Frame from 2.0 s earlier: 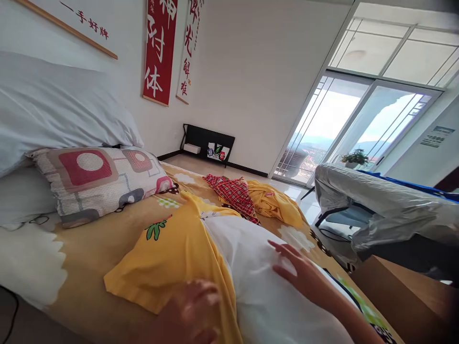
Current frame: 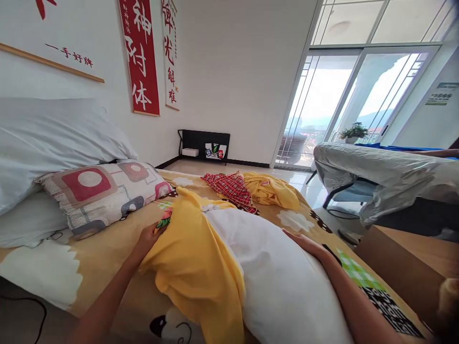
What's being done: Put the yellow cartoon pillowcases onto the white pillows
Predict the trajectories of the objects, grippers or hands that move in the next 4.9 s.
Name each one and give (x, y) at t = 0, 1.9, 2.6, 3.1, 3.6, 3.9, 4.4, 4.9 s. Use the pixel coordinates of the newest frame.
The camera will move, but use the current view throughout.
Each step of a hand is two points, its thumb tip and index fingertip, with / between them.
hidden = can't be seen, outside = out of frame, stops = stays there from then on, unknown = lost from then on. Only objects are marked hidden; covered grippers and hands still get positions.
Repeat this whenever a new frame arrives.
yellow cartoon pillowcase: (192, 256) (184, 210) (180, 211) (177, 212) (179, 210) (174, 212) (180, 209) (180, 209)
white pillow with navy side panel: (280, 272) (264, 232) (246, 217) (256, 232) (256, 232) (255, 230) stops
right hand: (284, 229)/(286, 241) (238, 188)/(232, 184) (242, 175)/(237, 173) (248, 188)/(245, 180) (265, 191)/(258, 183) (254, 189)/(249, 182) (258, 191)/(254, 186) (257, 192)/(253, 187)

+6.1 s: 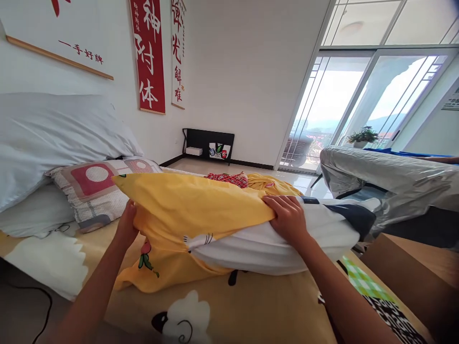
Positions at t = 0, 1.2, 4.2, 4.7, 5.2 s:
yellow cartoon pillowcase: (183, 212) (229, 216) (230, 193) (222, 212) (220, 209)
white pillow with navy side panel: (276, 241) (282, 296) (222, 274) stops
left hand: (139, 205)/(144, 198) (201, 247)/(202, 233) (169, 203)/(167, 203) (181, 224)/(180, 226) (171, 236)/(168, 245)
right hand: (273, 207)/(261, 200) (205, 285)/(202, 273) (290, 211)/(284, 209) (273, 235)/(277, 243) (276, 228)/(274, 233)

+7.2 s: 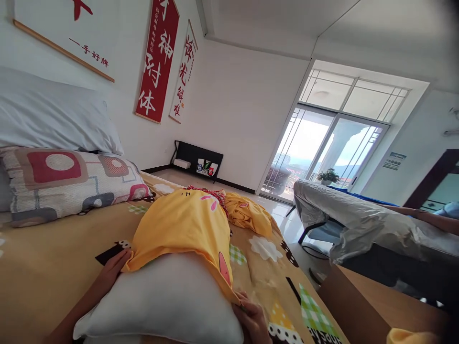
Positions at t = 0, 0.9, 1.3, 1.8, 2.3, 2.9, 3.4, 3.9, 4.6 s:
yellow cartoon pillowcase: (183, 227) (169, 223) (159, 222) (161, 219) (165, 196) (189, 196) (190, 187) stops
white pillow with navy side panel: (169, 296) (169, 296) (169, 296) (169, 296) (169, 296) (169, 296) (178, 252) (197, 215) (185, 214)
left hand: (128, 254)/(132, 253) (130, 254)/(136, 253) (130, 254)/(136, 260) (130, 256)/(138, 258) (122, 218)/(124, 221) (158, 167)/(158, 169) (123, 257)/(131, 252) (167, 194)/(172, 196) (152, 207)/(160, 185)
right hand: (233, 305)/(228, 304) (233, 306)/(234, 307) (233, 306)/(235, 314) unknown

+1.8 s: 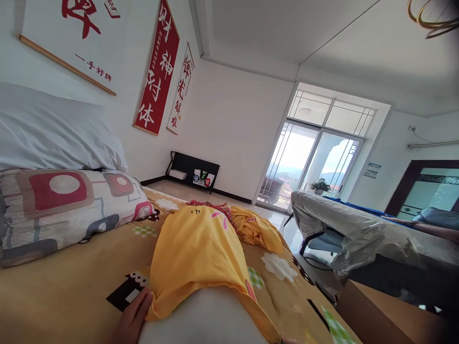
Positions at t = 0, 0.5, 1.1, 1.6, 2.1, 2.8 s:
yellow cartoon pillowcase: (199, 253) (208, 229) (209, 218) (214, 210) stops
white pillow with navy side panel: (201, 317) (201, 317) (201, 317) (201, 285) (226, 243) (209, 244)
left hand: (152, 295)/(156, 295) (145, 251)/(145, 253) (170, 186)/(168, 187) (140, 295)/(145, 287) (194, 220)/(194, 220) (184, 238)/(185, 211)

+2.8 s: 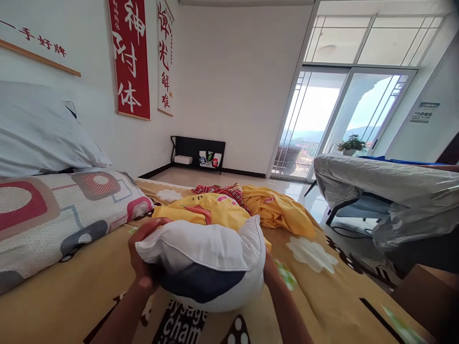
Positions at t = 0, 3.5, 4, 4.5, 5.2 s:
white pillow with navy side panel: (207, 263) outside outside outside outside
left hand: (140, 287)/(151, 223) outside (224, 318)/(225, 332) (229, 314)/(225, 331) (167, 313)/(185, 314)

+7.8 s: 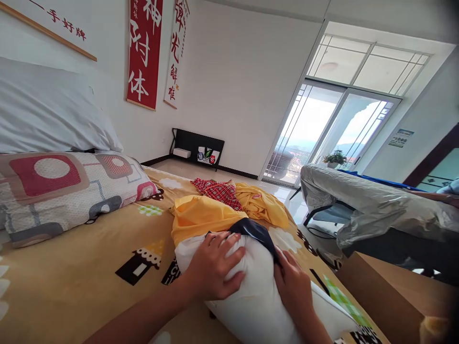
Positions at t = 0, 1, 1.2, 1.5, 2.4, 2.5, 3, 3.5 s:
white pillow with navy side panel: (247, 282) (254, 279) (252, 283) (242, 282) (237, 257) (231, 254) (231, 253) (227, 254)
left hand: (242, 272)/(246, 250) (224, 246)/(239, 236) (230, 242)/(244, 233) (200, 232)/(212, 231) (203, 240)/(206, 244) (203, 240)/(207, 243) (202, 230)/(205, 234) (202, 229)/(202, 233)
right hand: (276, 261)/(266, 243) (286, 263)/(277, 245) (267, 259)/(271, 232) (241, 250)/(243, 225) (249, 244)/(249, 222) (247, 241)/(247, 220) (250, 231)/(248, 214) (245, 236)/(243, 216)

